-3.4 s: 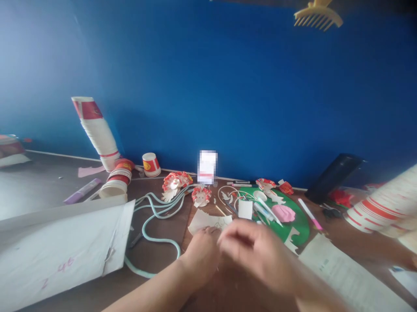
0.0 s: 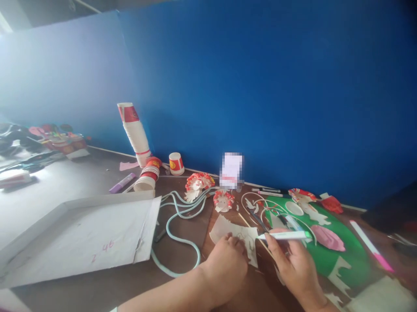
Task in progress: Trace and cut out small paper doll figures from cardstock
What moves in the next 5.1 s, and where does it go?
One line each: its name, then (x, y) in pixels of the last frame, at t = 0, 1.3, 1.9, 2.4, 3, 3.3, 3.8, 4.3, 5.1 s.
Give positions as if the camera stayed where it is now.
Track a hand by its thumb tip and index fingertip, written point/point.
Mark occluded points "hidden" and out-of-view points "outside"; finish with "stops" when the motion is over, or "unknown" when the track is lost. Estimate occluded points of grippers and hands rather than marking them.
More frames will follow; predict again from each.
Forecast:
white marker with green end: (285, 236) (284, 239) (273, 235) (264, 233) (263, 234) (260, 233) stops
left hand: (242, 272)/(242, 261) (246, 263)/(246, 254) (247, 255)/(249, 245) (246, 256)/(247, 249) (247, 255)/(247, 246) (245, 256)/(246, 247) (245, 254)/(246, 245) stops
right hand: (268, 236)/(268, 234) (267, 234)/(266, 231) (260, 231)/(257, 226) (257, 232)/(255, 228) (255, 233)/(253, 228) (254, 232)/(252, 227) (255, 230)/(250, 229) (254, 230)/(251, 230) (254, 231)/(251, 232)

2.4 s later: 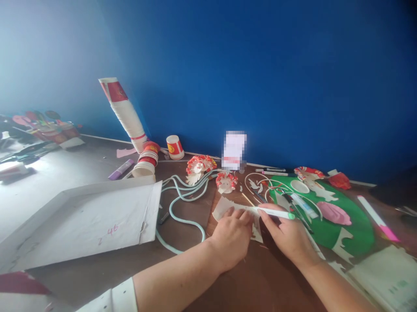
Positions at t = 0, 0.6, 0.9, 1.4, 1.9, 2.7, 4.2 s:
right hand: (263, 211)/(260, 207) (261, 212)/(258, 208) (260, 211)/(257, 207) (260, 209)/(255, 208) (260, 209)/(256, 209) (260, 211)/(256, 211) (264, 214)/(262, 216)

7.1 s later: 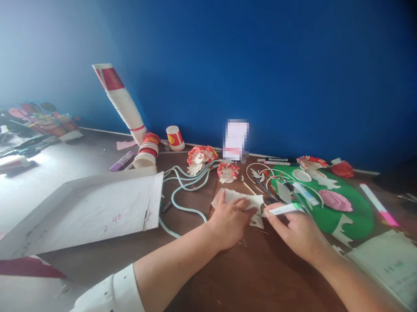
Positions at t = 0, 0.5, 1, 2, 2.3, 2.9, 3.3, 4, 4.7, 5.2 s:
white marker with green end: (283, 209) (283, 213) (282, 213) (286, 225) (288, 237) (287, 233) (293, 223) (289, 225) (287, 219) (284, 218)
right hand: (269, 212)/(265, 215) (268, 214)/(264, 216) (267, 214)/(263, 215) (270, 220)/(265, 222) (272, 227)/(264, 226) (270, 224)/(262, 222) (272, 218)/(269, 217) (268, 218)/(265, 217) (268, 212)/(266, 211) (266, 211)/(264, 210)

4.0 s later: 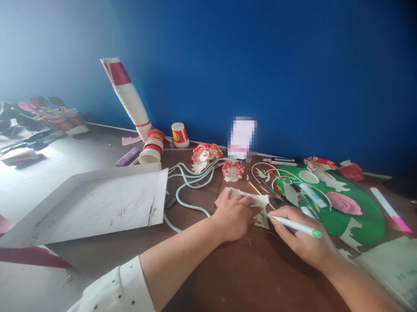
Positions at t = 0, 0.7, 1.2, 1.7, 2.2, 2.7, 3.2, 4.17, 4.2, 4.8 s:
white marker with green end: (296, 226) (295, 221) (292, 219) (289, 218) (289, 218) (290, 222) (291, 223) stops
right hand: (275, 219)/(271, 217) (274, 212)/(272, 211) (273, 211)/(270, 210) (270, 210)/(267, 210) (272, 212)/(268, 213) (272, 215)/(269, 218) stops

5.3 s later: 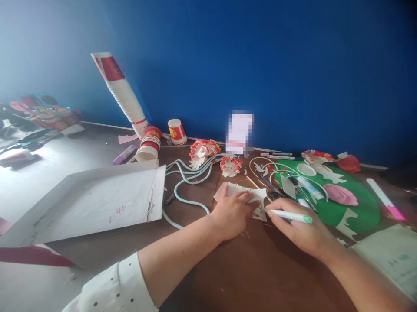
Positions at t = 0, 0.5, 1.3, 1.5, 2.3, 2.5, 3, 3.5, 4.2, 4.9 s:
right hand: (272, 211)/(270, 214) (272, 212)/(271, 216) (270, 213)/(269, 218) (269, 213)/(269, 218) (268, 211)/(267, 216) (268, 212)/(268, 218) (268, 214)/(270, 220) (270, 216)/(272, 222) stops

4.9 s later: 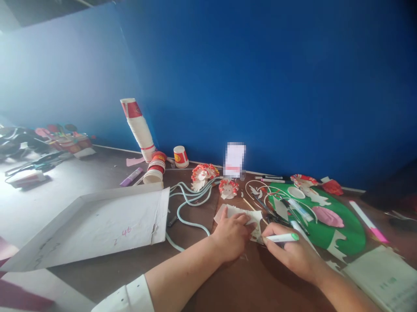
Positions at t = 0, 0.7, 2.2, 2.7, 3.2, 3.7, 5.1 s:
white marker with green end: (281, 238) (285, 234) (279, 227) (275, 225) (272, 225) (272, 227) (277, 236)
left hand: (252, 235)/(257, 226) (252, 235)/(258, 227) (250, 228)/(255, 216) stops
right hand: (265, 237)/(269, 245) (266, 230)/(266, 233) (261, 223)/(261, 226) (257, 222)/(258, 225) (256, 222)/(256, 225) (256, 224)/(258, 230) (259, 232)/(259, 234)

